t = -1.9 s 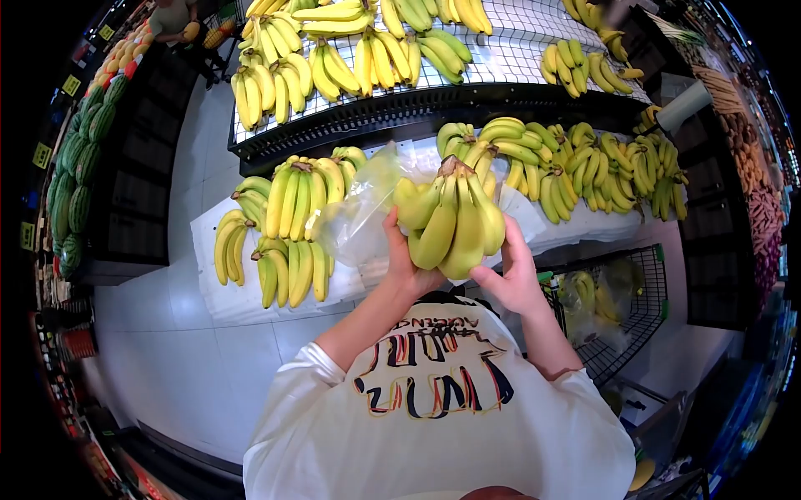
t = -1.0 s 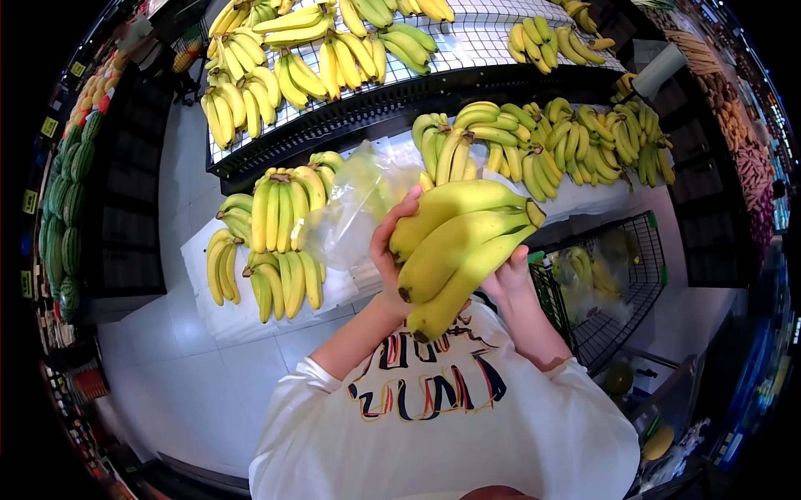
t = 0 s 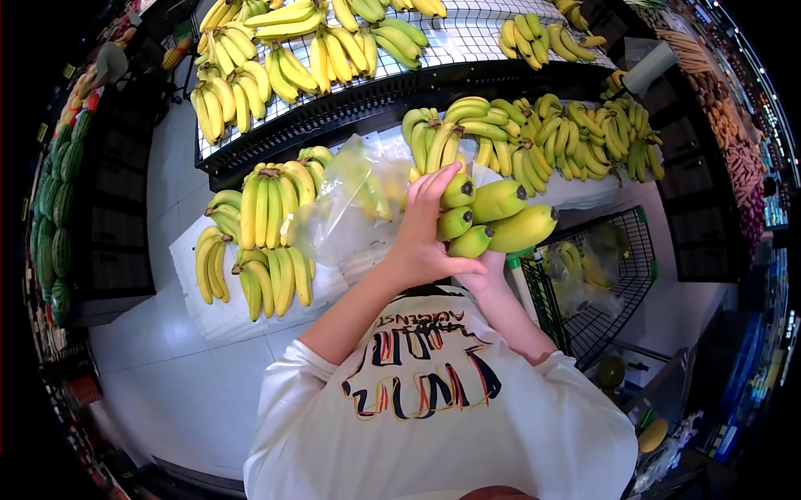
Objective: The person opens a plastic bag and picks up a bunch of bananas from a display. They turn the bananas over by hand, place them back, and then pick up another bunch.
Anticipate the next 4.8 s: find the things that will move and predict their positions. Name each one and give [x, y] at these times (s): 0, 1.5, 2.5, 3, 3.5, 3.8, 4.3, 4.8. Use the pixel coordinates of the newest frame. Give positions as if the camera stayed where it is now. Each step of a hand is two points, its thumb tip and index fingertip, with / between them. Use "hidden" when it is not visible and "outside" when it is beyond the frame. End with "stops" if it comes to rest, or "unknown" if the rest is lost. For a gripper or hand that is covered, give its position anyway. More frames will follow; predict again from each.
greenish-yellow banana bunch: [488, 216] [437, 201] [449, 205] [517, 234] [523, 244] [512, 247] [458, 228] [373, 238]
clear plastic bag: [350, 200] [350, 200] [350, 200] [350, 200] [369, 202] [384, 195] [300, 310] [279, 348]
left hand: [483, 275]/[452, 166] [376, 194]/[422, 184] [354, 211]/[400, 188] [403, 247]/[401, 248] [368, 153]/[356, 160] [343, 212]/[332, 221] [248, 309]/[245, 285] [319, 312]/[342, 272]
right hand: [505, 206]/[460, 189] [427, 263]/[490, 187] [509, 201]/[451, 184] [512, 224]/[491, 201] [539, 239]/[504, 218] [553, 247]/[514, 224] [499, 215]/[467, 202] [402, 202]/[366, 193]

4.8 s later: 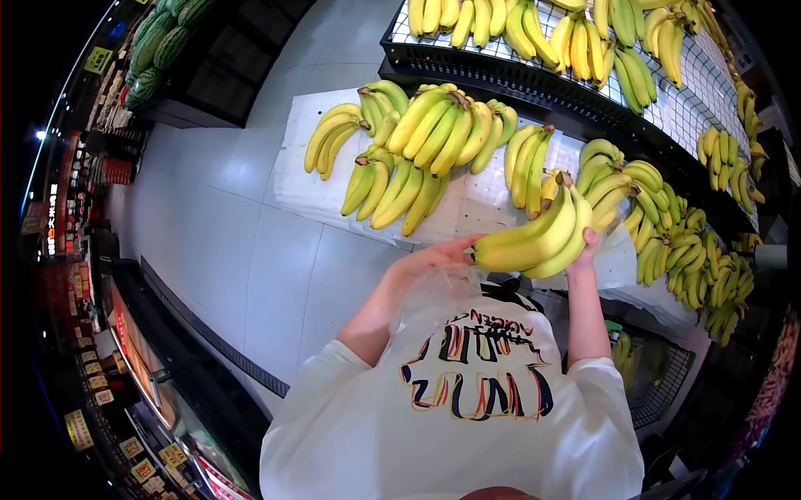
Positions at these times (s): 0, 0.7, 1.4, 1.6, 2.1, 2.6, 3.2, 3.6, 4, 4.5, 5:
greenish-yellow banana bunch: [541, 237] [485, 212] [480, 195] [480, 193] [489, 190] [487, 202] stops
clear plastic bag: [432, 297] [411, 256] [443, 234] [446, 235] [460, 241] [437, 246] [423, 296] [417, 356] [381, 380] [322, 355] [269, 313]
black and green shopping cart: [645, 372] [645, 372] [645, 372] [645, 372] [645, 372] [616, 380] [616, 382] [609, 390] [591, 403] [564, 404] [532, 397]
left hand: [457, 270]/[492, 245] [447, 226]/[464, 222] [457, 213]/[470, 205] [461, 213]/[474, 206] [460, 219]/[473, 214] [437, 232]/[454, 227] [422, 273]/[433, 263] [406, 334]/[409, 334] [341, 358]/[341, 358] [287, 343]/[291, 331] [252, 336]/[250, 314]
right hand: [590, 231]/[557, 194] [523, 181]/[497, 173] [505, 177]/[490, 179] [506, 177]/[492, 180] [502, 197]/[505, 200] [584, 345]/[606, 343] [560, 390]/[555, 400] [556, 395]/[559, 398] [529, 411]/[533, 413] [488, 406]/[497, 407] [446, 401]/[455, 404]

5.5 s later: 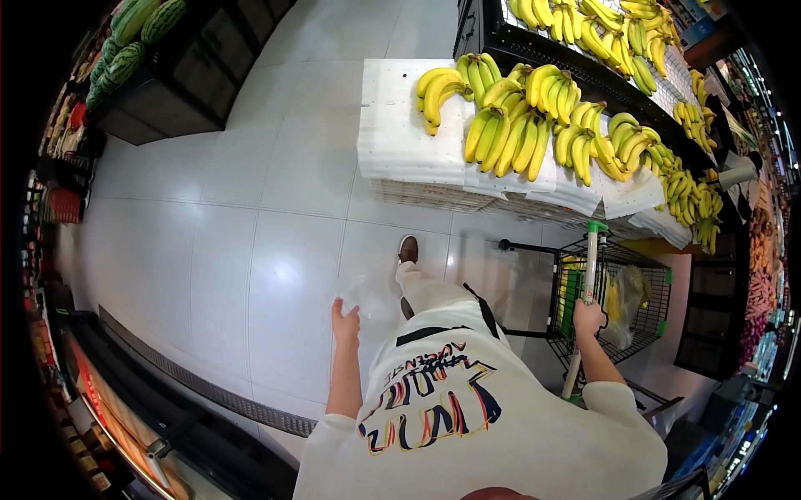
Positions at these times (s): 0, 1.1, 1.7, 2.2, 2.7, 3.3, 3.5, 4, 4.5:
clear plastic bag: [373, 294] [331, 84] [335, 26] [371, 4] [388, 38] [407, 2] [417, 25] [393, 54] [394, 57]
black and green shopping cart: [616, 304] [574, 288] [557, 268] [553, 275] [553, 275] [553, 275] [553, 275] [566, 269] [562, 259]
left hand: [354, 319]/[337, 297] [304, 94]/[309, 55] [302, 30]/[326, 6] [345, 5]/outside [353, 10]/[383, 10] outside [342, 13]/[379, 2] [359, 32]/[391, 19] [363, 28]/[390, 15]
right hand: [581, 302]/[585, 305] [513, 266]/[519, 272] [487, 238]/[513, 235] [381, 48]/[410, 56] [417, 64]/[416, 72] [424, 26]/[427, 28] [428, 62]/[432, 59] [495, 225]/[508, 233] [468, 232]/[472, 242]

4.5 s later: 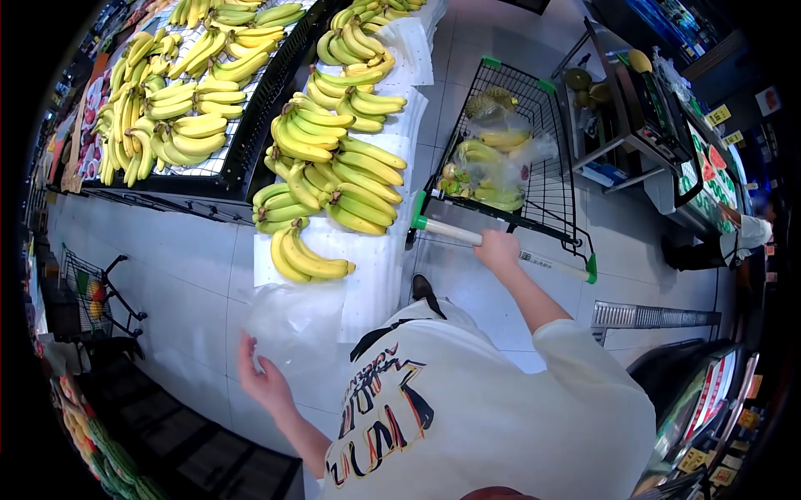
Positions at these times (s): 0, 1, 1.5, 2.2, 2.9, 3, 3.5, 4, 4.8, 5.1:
clear plastic bag: [298, 327] [291, 327] [243, 371] [286, 345] [329, 327] [328, 326] [304, 328] [304, 335] [310, 305] [272, 303]
black and green shopping cart: [503, 156] [462, 205] [462, 205] [487, 184] [504, 172] stops
small yellow banana bunch: [302, 255] [302, 255] [302, 255] [302, 255] [302, 255] [302, 255] [285, 254] [298, 256] [307, 253] [321, 257]
left hand: [262, 364]/[241, 334] [283, 364]/[267, 321] [233, 410]/[207, 387] [306, 381]/[283, 351] [357, 366]/[331, 339] [357, 371]/[331, 344] [318, 381]/[303, 350] [283, 320]/[276, 304] [297, 271]/[292, 272] [305, 294]/[285, 277]
right hand: [477, 248]/[484, 244] [316, 335]/[303, 289] [260, 331]/[254, 329] [440, 258]/[442, 236] [353, 295]/[344, 276] [327, 294]/[320, 265] [276, 273]/[296, 250] [285, 270]/[299, 245] [299, 259]/[301, 254] [323, 262]/[314, 256]

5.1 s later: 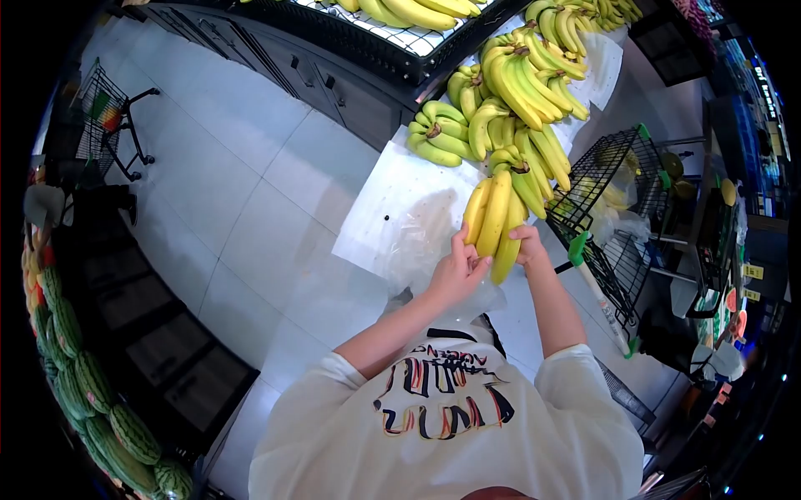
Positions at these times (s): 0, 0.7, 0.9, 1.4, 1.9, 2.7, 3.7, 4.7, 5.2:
clear plastic bag: [428, 247] [483, 310] [496, 315] [588, 329] [561, 352] [467, 290] [466, 285] [562, 302] [611, 322]
small yellow banana bunch: [496, 222] [603, 288] [625, 293] [652, 310] [630, 288] [466, 221] [447, 198] [460, 204] [460, 204]
left hand: [485, 261]/[463, 227] [451, 304]/[446, 283] [463, 305]/[472, 295] [605, 326]/[610, 305] [547, 375]/[536, 362] [482, 253]/[480, 238] [457, 239]/[464, 242] [588, 328]/[593, 313] [596, 321]/[597, 315]
right hand: [509, 234]/[484, 216] [622, 271]/[601, 253] [648, 276]/[631, 259] [671, 289]/[658, 290] [669, 274]/[628, 260] [464, 223]/[453, 225] [449, 209]/[461, 187] [582, 315]/[584, 304] [629, 288]/[633, 283]

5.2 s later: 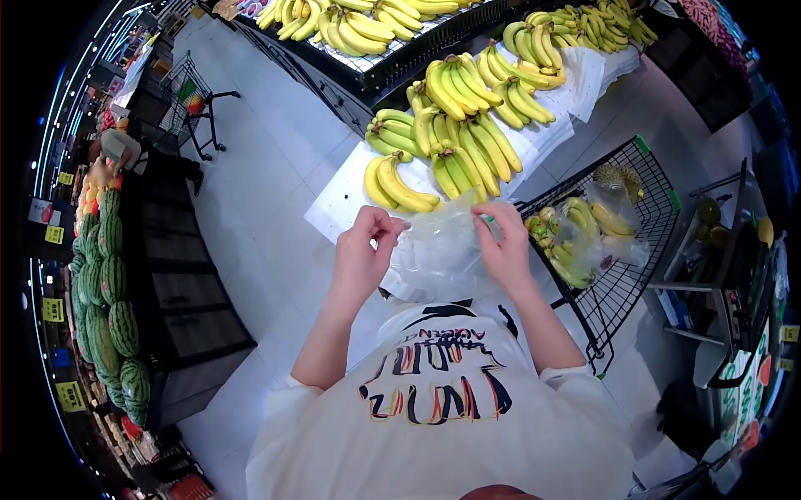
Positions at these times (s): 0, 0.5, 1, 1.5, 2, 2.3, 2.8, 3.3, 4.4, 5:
clear plastic bag: [438, 250] [427, 226] [383, 202] [407, 213] [426, 211] [429, 229] [375, 281] [278, 371] [236, 295] [225, 240]
black and green shopping cart: [598, 237] [598, 237] [598, 237] [598, 237] [594, 233] [594, 235] [592, 252] [582, 270] [506, 328] [444, 356]
left hand: [395, 228]/[392, 220] [365, 240]/[374, 207] [301, 234]/[302, 204] [355, 247]/[374, 200] [385, 260]/[410, 256] [379, 269]/[402, 249] [315, 323]/[318, 285] [250, 388]/[235, 361] [220, 308]/[214, 283] [204, 251]/[204, 227]
right hand: [479, 222]/[479, 213] [476, 241]/[484, 224] [463, 186]/[460, 177] [497, 247]/[509, 218] [523, 315]/[534, 314] [526, 319]/[534, 324] [515, 329]/[524, 330] [510, 364]/[523, 358] [398, 414]/[405, 417] [335, 390]/[339, 395]

